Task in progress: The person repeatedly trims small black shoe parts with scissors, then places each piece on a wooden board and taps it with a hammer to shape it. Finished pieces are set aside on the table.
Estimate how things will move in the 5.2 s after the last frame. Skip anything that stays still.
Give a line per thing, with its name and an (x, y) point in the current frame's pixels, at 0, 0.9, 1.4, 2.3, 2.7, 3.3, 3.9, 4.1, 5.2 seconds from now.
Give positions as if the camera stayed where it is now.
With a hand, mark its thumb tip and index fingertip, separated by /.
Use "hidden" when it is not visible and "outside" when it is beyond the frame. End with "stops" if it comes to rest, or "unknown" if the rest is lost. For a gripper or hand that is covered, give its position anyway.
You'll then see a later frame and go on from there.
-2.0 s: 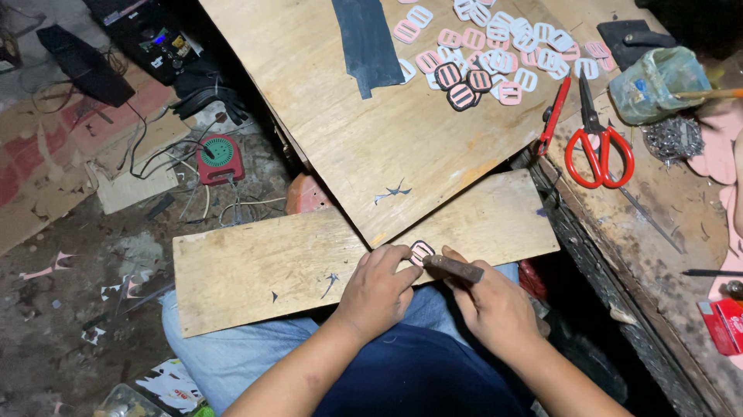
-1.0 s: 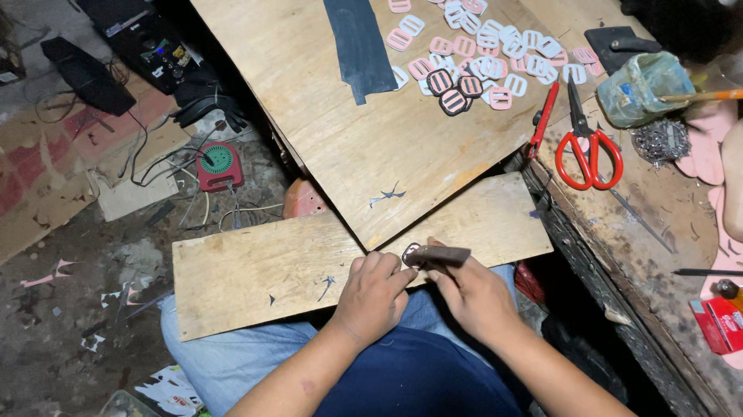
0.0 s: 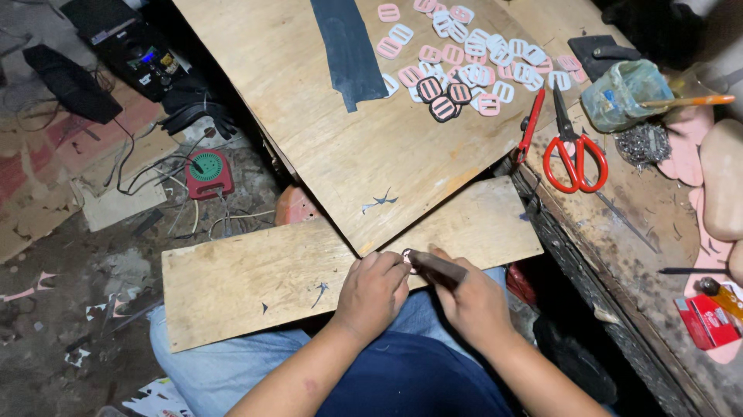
cobbler's hammer with wooden handle: (440, 270) (455, 250) stops
black-covered pink buckle: (410, 258) (419, 262) (423, 278) (427, 287) (426, 294) (430, 287) (423, 282) (420, 282) (403, 286)
left hand: (408, 281)/(411, 267) (404, 261)/(408, 255) (414, 280)/(417, 270) (415, 289)/(424, 286) (416, 292)/(422, 295) (420, 293)/(424, 298) (406, 279)/(412, 282) (401, 278)/(410, 274) (396, 280)/(400, 282)
right hand: (437, 275)/(437, 246) (455, 276)/(455, 252) (442, 280)/(434, 263) (443, 284)/(435, 270) (438, 289)/(432, 276) (444, 287)/(439, 273) (440, 290)/(438, 276) (437, 299)/(434, 286) (415, 289)/(407, 277)

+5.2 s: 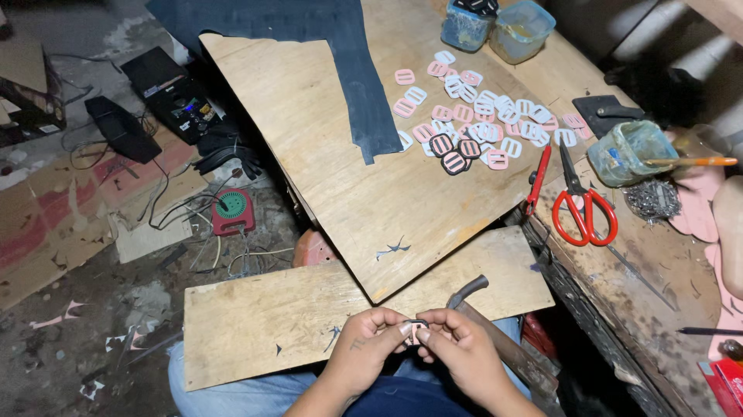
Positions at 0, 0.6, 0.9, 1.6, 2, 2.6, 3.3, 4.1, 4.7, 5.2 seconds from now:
red-handled scissors: (577, 192) (577, 192) (577, 192) (577, 192) (577, 192) (577, 193) (460, 329) (440, 346) (431, 351) (430, 352)
black-covered pink buckle: (414, 332) (465, 164) (475, 16) hidden hidden hidden hidden hidden hidden hidden
black-covered pink buckle: (454, 162) (454, 162) (454, 162) (450, 161) (438, 224) (409, 313) (389, 282) (386, 280) stops
left hand: (407, 327)/(411, 329) (388, 309)/(386, 316) unknown
right hand: (426, 336)/(419, 323) (463, 168)/(465, 164) (479, 13)/(481, 1) (447, 138)/(457, 127) (437, 227)/(435, 220) (573, 215)/(602, 199) (464, 363)/(451, 341) (459, 368)/(436, 373) (439, 370)/(427, 376) (433, 371)/(427, 378)

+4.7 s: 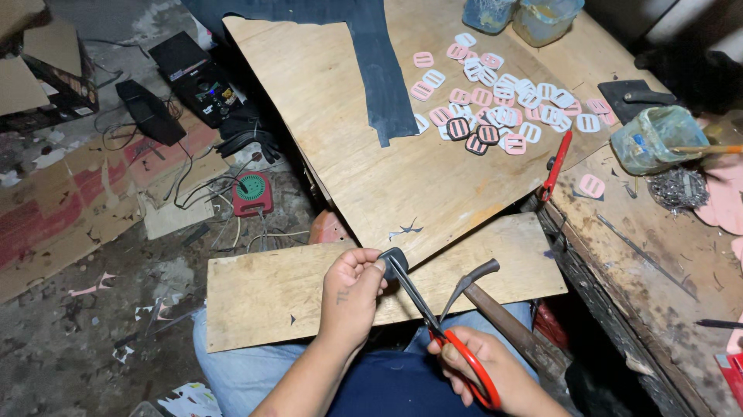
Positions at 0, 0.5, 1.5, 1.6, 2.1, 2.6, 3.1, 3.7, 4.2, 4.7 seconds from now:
left hand: (382, 262)/(382, 256) (381, 261)/(382, 256) (379, 259)/(385, 252) (380, 260)/(386, 253) (380, 262)/(387, 257) (384, 259)/(388, 255) (373, 254)/(387, 263) (377, 251)/(394, 267) (378, 257)/(383, 274) (381, 257)/(386, 261)
right hand: (446, 347)/(433, 353) (440, 348)/(434, 355) (464, 342)/(439, 353) (458, 343)/(439, 353) (444, 355)/(447, 363) (454, 343)/(434, 347) (462, 340)/(441, 351) (455, 343)/(448, 350) (447, 353)/(458, 358) (459, 340)/(436, 348)

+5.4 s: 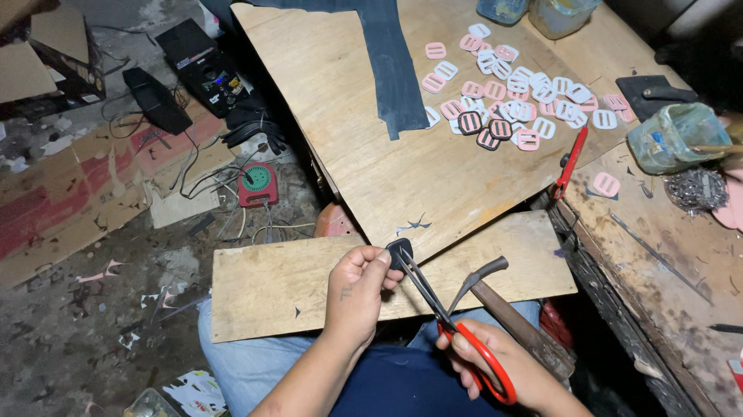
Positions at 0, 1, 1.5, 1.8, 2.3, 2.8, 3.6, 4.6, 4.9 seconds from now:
red-handled scissors: (448, 324) (444, 322) (451, 326) (451, 327) (451, 328) (450, 324) (452, 326) (641, 204) (637, 209)
black-covered pink buckle: (399, 254) (399, 252) (397, 258) (399, 262) (400, 260) (402, 251) (396, 260) (404, 270) (425, 281)
left hand: (386, 255)/(393, 259) (383, 251)/(392, 254) (382, 252)/(391, 256) (384, 254)/(396, 260) (386, 254)/(394, 256) (392, 256)/(388, 245) (380, 249)/(393, 260) (400, 271)/(404, 259) (421, 285)/(420, 271)
right hand: (456, 339)/(443, 349) (451, 335)/(439, 351) (460, 338)/(444, 352) (458, 342)/(444, 352) (453, 347)/(454, 359) (460, 340)/(443, 345) (456, 341)/(450, 347) (637, 226)/(657, 213) (596, 239)/(603, 230)

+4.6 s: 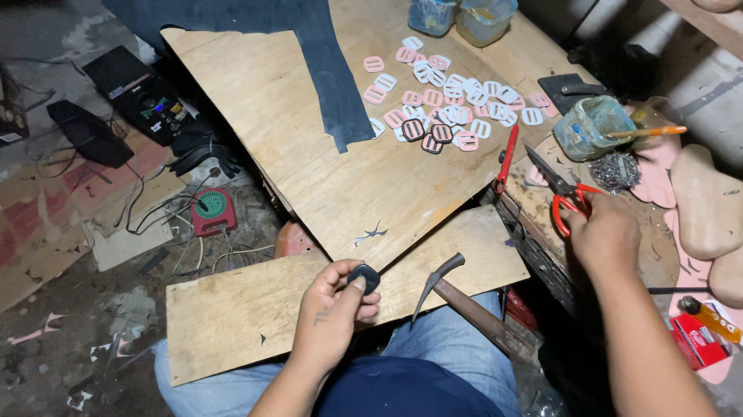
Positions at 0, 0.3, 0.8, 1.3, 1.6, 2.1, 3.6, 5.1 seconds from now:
cobbler's hammer with wooden handle: (470, 309) (470, 309) (470, 309) (470, 309) (470, 309) (470, 309) (470, 309) (426, 290)
black-covered pink buckle: (363, 279) (385, 287) (403, 300) (407, 306) (413, 295) (414, 292) (406, 312) (403, 285)
left hand: (360, 280)/(362, 268) (382, 291)/(380, 278) (404, 316)/(408, 302) (407, 316)/(407, 292) (410, 311)/(411, 288) (406, 309)/(412, 298) (408, 318)/(404, 305) (400, 301)/(398, 287)
right hand: (569, 210)/(584, 196) (535, 226)/(540, 217) (414, 303)/(413, 288) (421, 319)/(413, 303) (428, 305)/(422, 298) (430, 293)/(422, 293) (420, 321)/(409, 307) (441, 317)/(444, 288)

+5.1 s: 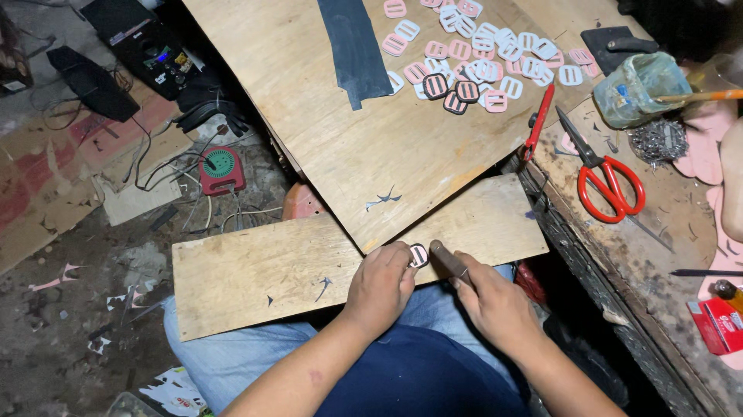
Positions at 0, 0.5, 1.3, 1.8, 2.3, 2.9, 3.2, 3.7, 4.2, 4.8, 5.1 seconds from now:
cobbler's hammer with wooden handle: (454, 266) (437, 266) (528, 298) (519, 334) (505, 365) (509, 367) (504, 369) (526, 310) (513, 307) (497, 255) (464, 247)
black-covered pink buckle: (417, 255) (413, 253) (417, 252) (427, 260) (424, 265) (438, 294) (440, 299) (445, 300) (446, 286) (428, 248) (424, 245)
left hand: (412, 271)/(411, 257) (412, 274)/(403, 247) (413, 260)/(416, 234) (416, 263)/(420, 253) (414, 269)/(415, 273) (425, 292)/(428, 298) (423, 296)/(429, 288) (430, 296)/(440, 288) (431, 292)/(430, 292) (419, 269)/(429, 260) (419, 261)/(419, 253)
right hand: (455, 289)/(459, 259) (442, 294)/(444, 275) (487, 300)/(488, 283) (458, 311)/(457, 297) (445, 335)/(446, 318) (446, 339)/(458, 331) (445, 343)/(461, 338) (460, 301)/(460, 285) (460, 299)/(465, 282) (473, 279)/(488, 254) (451, 278)/(454, 255)

